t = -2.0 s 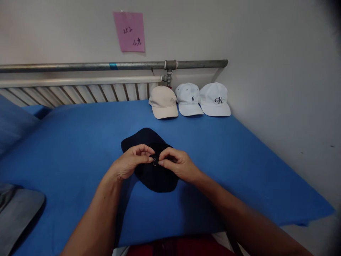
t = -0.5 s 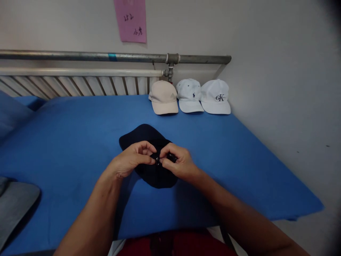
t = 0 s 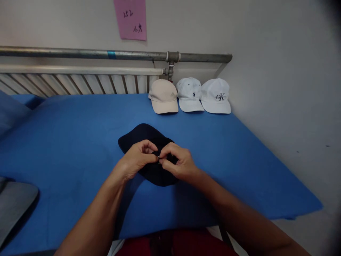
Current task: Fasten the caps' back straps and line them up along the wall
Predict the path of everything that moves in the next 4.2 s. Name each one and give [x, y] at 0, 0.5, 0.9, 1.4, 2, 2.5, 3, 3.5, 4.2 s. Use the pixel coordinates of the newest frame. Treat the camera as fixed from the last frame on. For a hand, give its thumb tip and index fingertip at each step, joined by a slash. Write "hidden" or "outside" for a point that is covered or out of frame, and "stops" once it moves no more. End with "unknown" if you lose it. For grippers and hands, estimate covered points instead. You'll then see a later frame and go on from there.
left hand: [158, 158]/[156, 151] [156, 156]/[156, 150] [157, 153]/[156, 149] [157, 154]/[156, 151] [155, 151]/[153, 147] [157, 153]/[154, 149] [156, 156]/[154, 150] [157, 161]/[158, 157] [163, 168]/[161, 170]
right hand: [162, 159]/[162, 160] [162, 157]/[161, 160] [162, 157]/[160, 160] [162, 154]/[160, 156] [160, 156]/[157, 154] [161, 155]/[161, 152] [161, 156]/[162, 153] [165, 155]/[167, 151] [171, 163]/[168, 154]

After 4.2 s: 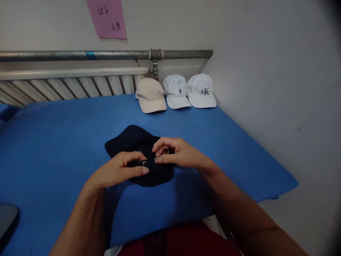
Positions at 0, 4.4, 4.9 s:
navy baseball cap: [141, 155] [130, 169] [127, 173]
right hand: [156, 162]/[153, 153] [152, 152]/[150, 149] [150, 155]/[147, 152]

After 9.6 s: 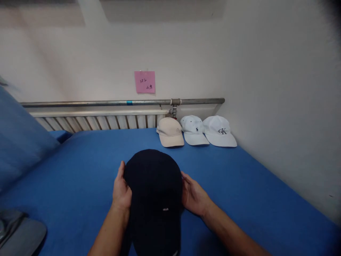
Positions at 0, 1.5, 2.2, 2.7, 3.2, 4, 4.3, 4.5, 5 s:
navy baseball cap: [154, 201] [153, 188] [155, 191] [146, 205] [159, 179] [150, 153] [141, 146] [144, 135] [147, 135]
left hand: [128, 163]/[139, 160] [133, 165]/[138, 160] [135, 185]/[135, 174] unknown
right hand: [179, 172]/[176, 177] [174, 189]/[170, 178] [177, 189]/[173, 179] [172, 199]/[164, 188] [180, 178]/[177, 169] [176, 166]/[175, 163] [174, 169]/[172, 166] [174, 170]/[171, 167] [173, 173]/[170, 170]

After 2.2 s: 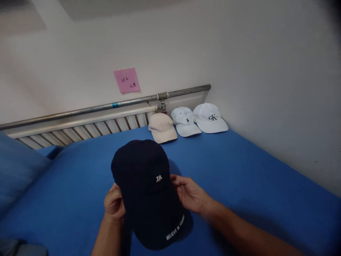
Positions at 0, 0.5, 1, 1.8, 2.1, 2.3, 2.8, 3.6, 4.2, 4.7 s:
navy baseball cap: [149, 192] [142, 208] [154, 178] [141, 154] [132, 148] [134, 137] [139, 136] stops
right hand: [172, 185]/[167, 175] [168, 196]/[160, 186] [174, 173]/[170, 165] [170, 162]/[169, 159] [168, 165]/[166, 162] [168, 166]/[166, 163] [168, 169]/[164, 166] [166, 171]/[163, 169] [165, 172]/[162, 171] [164, 173]/[161, 172]

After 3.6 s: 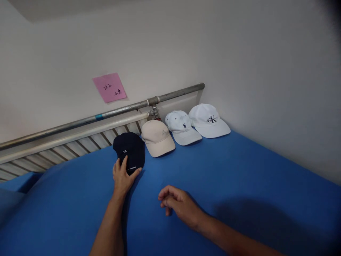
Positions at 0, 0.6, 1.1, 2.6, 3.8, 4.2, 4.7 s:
left hand: [139, 168]/[128, 157] [138, 162]/[129, 154] [121, 186]/[119, 182] [120, 245]/[127, 240] unknown
right hand: [165, 201]/[161, 199] [164, 202]/[159, 201] [162, 206]/[159, 205] [189, 183]/[184, 184] [189, 201]/[184, 196] [172, 231]/[166, 238] [171, 216]/[163, 216]

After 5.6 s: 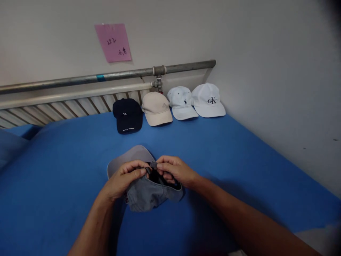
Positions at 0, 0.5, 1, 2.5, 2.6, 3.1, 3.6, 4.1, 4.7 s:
left hand: [147, 169]/[149, 169] [149, 172]/[148, 171] [150, 175]/[149, 171] [151, 176]/[149, 168] [151, 175]/[148, 168] [149, 180]/[151, 178] [151, 172]/[150, 174] [151, 174]/[150, 174] [152, 176]/[151, 175]
right hand: [157, 165]/[158, 167] [156, 170]/[158, 170] [157, 176]/[158, 174] [152, 176]/[153, 172] [154, 175]/[154, 171] [157, 168]/[155, 166] [155, 168]/[157, 166] [157, 169]/[157, 167] [156, 172]/[156, 170]

